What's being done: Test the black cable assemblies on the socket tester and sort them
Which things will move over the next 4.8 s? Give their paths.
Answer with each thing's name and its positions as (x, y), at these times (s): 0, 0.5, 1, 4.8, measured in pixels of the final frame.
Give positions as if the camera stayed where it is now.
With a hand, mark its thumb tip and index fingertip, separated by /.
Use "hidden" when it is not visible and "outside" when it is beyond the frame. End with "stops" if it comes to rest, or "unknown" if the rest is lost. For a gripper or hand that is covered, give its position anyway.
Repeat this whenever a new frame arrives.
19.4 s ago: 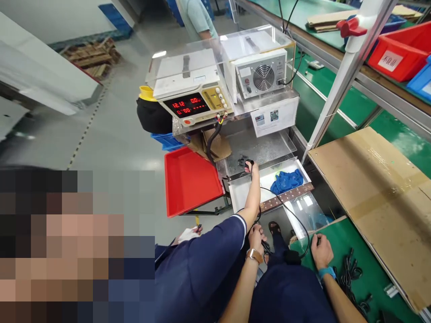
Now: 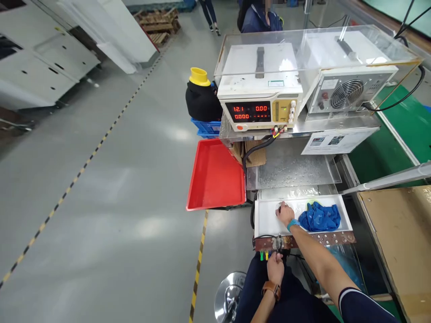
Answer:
black cable assembly with inline box and round connector: (286, 252) (293, 250) (291, 252) outside
left hand: (281, 252)/(284, 255) (278, 255)/(279, 255) (280, 258)/(279, 255) outside
right hand: (279, 209)/(283, 204) (279, 208)/(284, 204) (280, 211)/(283, 207) outside

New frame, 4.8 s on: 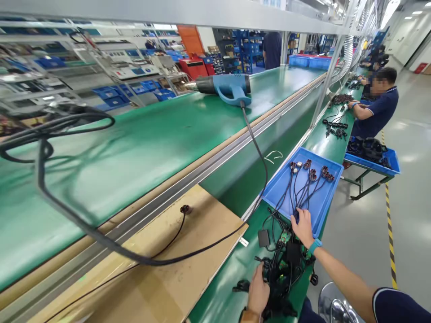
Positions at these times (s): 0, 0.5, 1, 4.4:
black cable assembly with inline box and round connector: (265, 235) (266, 223) (255, 221) outside
left hand: (263, 285)/(265, 266) (263, 235)/(258, 237) (257, 227)/(252, 232) unknown
right hand: (293, 216)/(295, 209) (300, 164)/(299, 159) (299, 148)/(304, 144) outside

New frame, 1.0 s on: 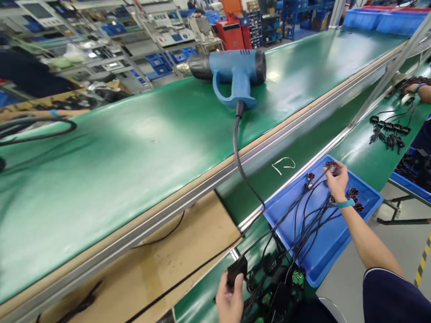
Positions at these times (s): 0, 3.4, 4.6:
black cable assembly with inline box and round connector: (244, 258) outside outside
right hand: (325, 168)/(334, 162) outside outside

